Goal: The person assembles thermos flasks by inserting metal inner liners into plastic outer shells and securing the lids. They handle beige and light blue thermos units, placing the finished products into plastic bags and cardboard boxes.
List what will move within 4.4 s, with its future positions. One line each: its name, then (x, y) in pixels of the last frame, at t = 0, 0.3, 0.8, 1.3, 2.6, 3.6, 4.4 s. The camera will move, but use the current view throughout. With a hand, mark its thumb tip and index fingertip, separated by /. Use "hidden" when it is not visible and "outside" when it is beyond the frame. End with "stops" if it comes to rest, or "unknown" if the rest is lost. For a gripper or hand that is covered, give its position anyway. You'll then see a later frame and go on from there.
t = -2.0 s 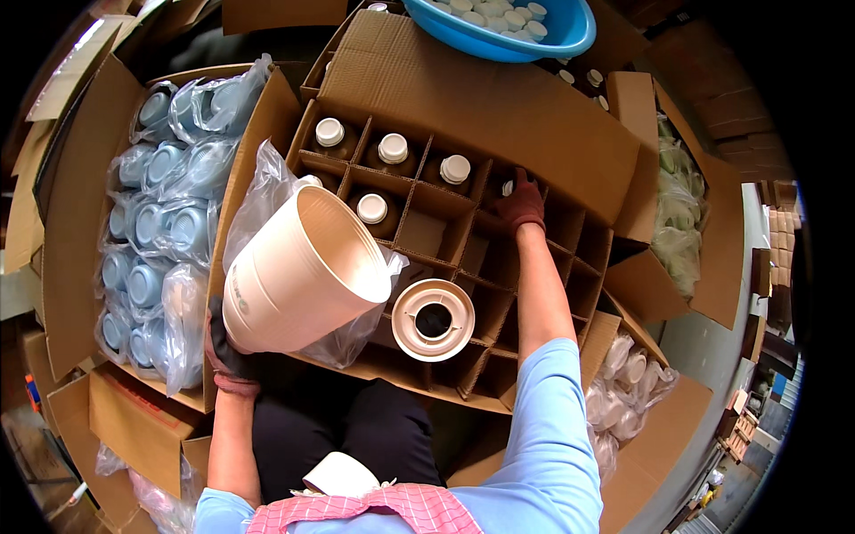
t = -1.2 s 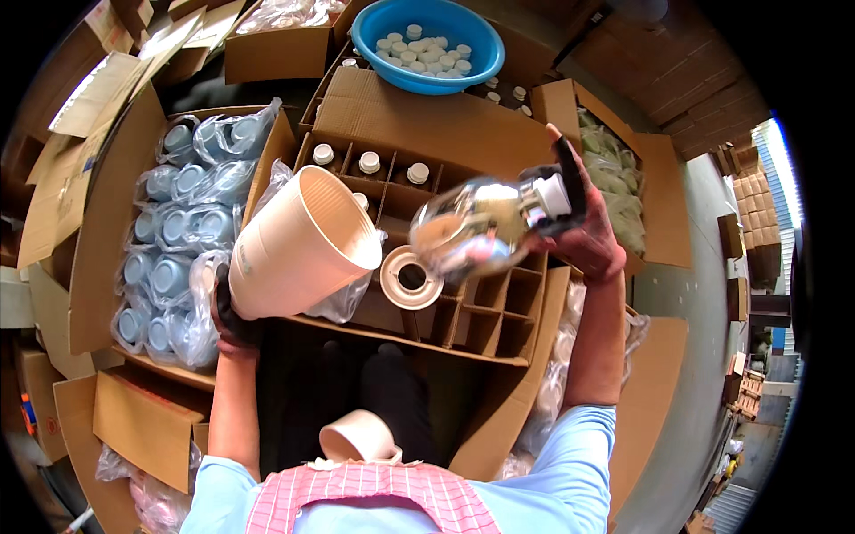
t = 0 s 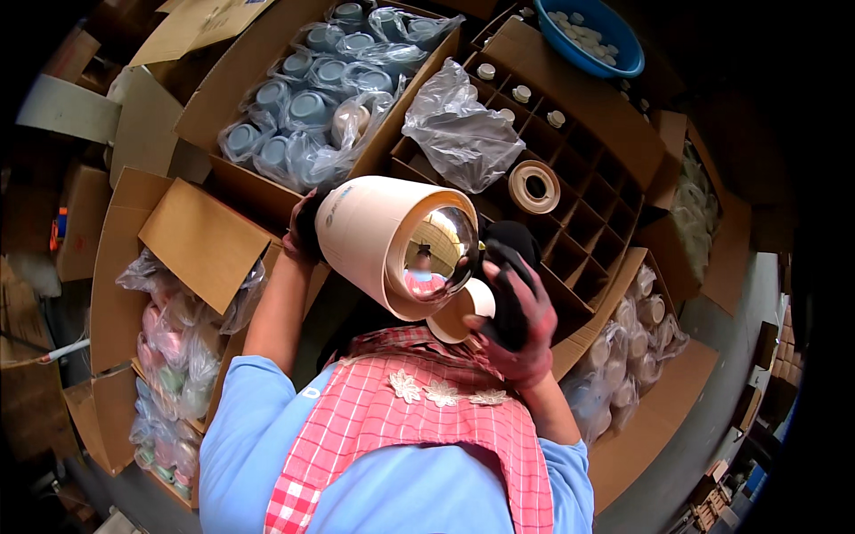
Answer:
beige thermos shell with handle: (385, 240) (433, 232) (538, 278) (531, 271) (428, 223) (414, 235) (439, 232)
shiny silver inner liner: (433, 254) (519, 243) (494, 277) (458, 273) (488, 253) (451, 244) hidden
round beige thermos base cap: (534, 187) (534, 187) (534, 187) (534, 187) (534, 187) (529, 187) (529, 227)
left hand: (309, 194)/(339, 189) (327, 198)/(360, 172) (513, 340)/(507, 185) (481, 318)/(467, 197) (335, 212)/(349, 192) (332, 222)/(357, 206) (360, 214)/(371, 201)
right hand: (473, 314)/(498, 258) (509, 277)/(534, 221) (572, 282)/(547, 258) (576, 284)/(554, 260) (477, 259)/(492, 206) (512, 215)/(528, 193) (508, 299)/(540, 240)

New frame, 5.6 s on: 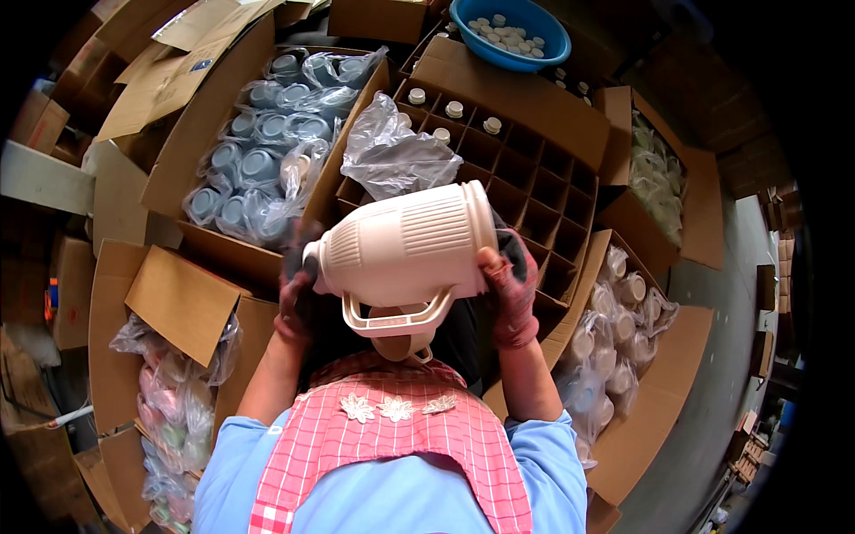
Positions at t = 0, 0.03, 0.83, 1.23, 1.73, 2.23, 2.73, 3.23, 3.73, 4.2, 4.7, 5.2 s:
beige thermos shell with handle: (401, 248) (399, 250) (398, 237) (397, 246) (386, 234) (390, 239) (397, 244) (386, 219) (373, 264) (377, 239) (397, 275) (399, 264)
round beige thermos base cap: (482, 231) (469, 233) (485, 228) (478, 227) (471, 216) (476, 221) (480, 226) (473, 193) (438, 268) (457, 234) (477, 274) (486, 236)
left hand: (311, 278)/(316, 235) (315, 273)/(323, 236) (306, 277)/(318, 229) (297, 284)/(312, 228) (313, 271)/(304, 233) (298, 276)/(292, 226) (322, 291)/(303, 228) (278, 261)/(274, 224) (301, 247)/(318, 237) (293, 248)/(304, 230) (330, 275)/(320, 239) (316, 316)/(315, 251)
right hand: (486, 251)/(482, 238) (479, 254)/(480, 237) (506, 269)/(493, 237) (503, 264)/(492, 232) (500, 247)/(485, 210) (503, 215)/(472, 198) (501, 205)/(459, 205) (471, 236)/(464, 212) (459, 280)/(451, 248) (476, 247)/(472, 224) (492, 278)/(501, 244) (478, 226)/(472, 224)

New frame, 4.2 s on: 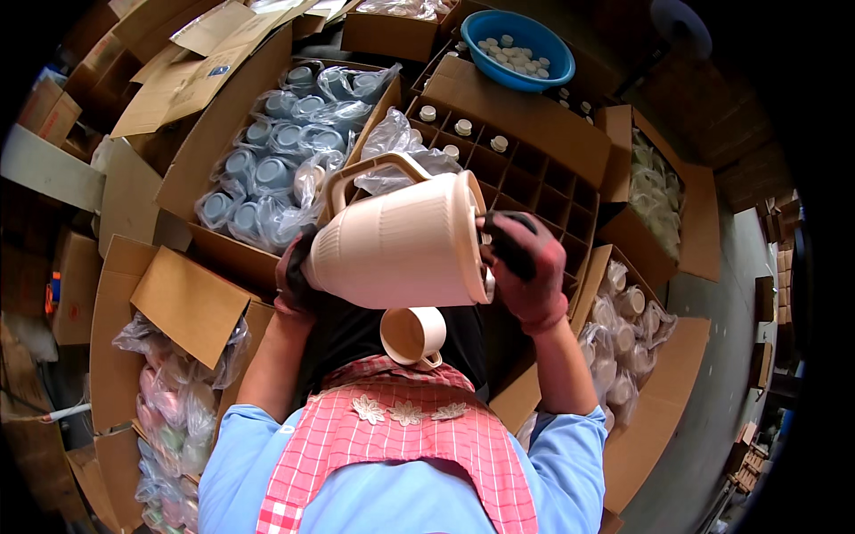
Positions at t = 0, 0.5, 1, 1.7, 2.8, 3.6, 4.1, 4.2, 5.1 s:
beige thermos shell with handle: (394, 246) (420, 277) (419, 268) (320, 268) (334, 246) (335, 230) (379, 296) (388, 300) (421, 290)
round beige thermos base cap: (476, 238) (516, 268) (510, 240) (298, 194) (274, 193) (277, 191) (368, 243) (378, 245) (434, 235)
beige cup lid with handle: (413, 334) (413, 334) (413, 334) (406, 339) (418, 332) (419, 298) (392, 364) (396, 362) hidden
clear plastic bag: (401, 148) (401, 148) (401, 148) (401, 148) (401, 148) (401, 148) (401, 148) (401, 148) (347, 120)
left hand: (312, 251)/(323, 235) (348, 278)/(339, 243) (336, 316)/(334, 255) (282, 292)/(291, 282) (336, 296)/(335, 278) (348, 302)/(345, 292) (339, 323)/(328, 289) (345, 319)/(331, 285) (385, 209)/(346, 161)
right hand: (489, 253)/(486, 232) (505, 281)/(513, 249) (489, 236)/(484, 233) (439, 345)/(418, 299) (441, 279)/(414, 282) (474, 268)/(409, 272) (466, 240)/(469, 230) (462, 236)/(470, 219) (412, 170)/(410, 175)

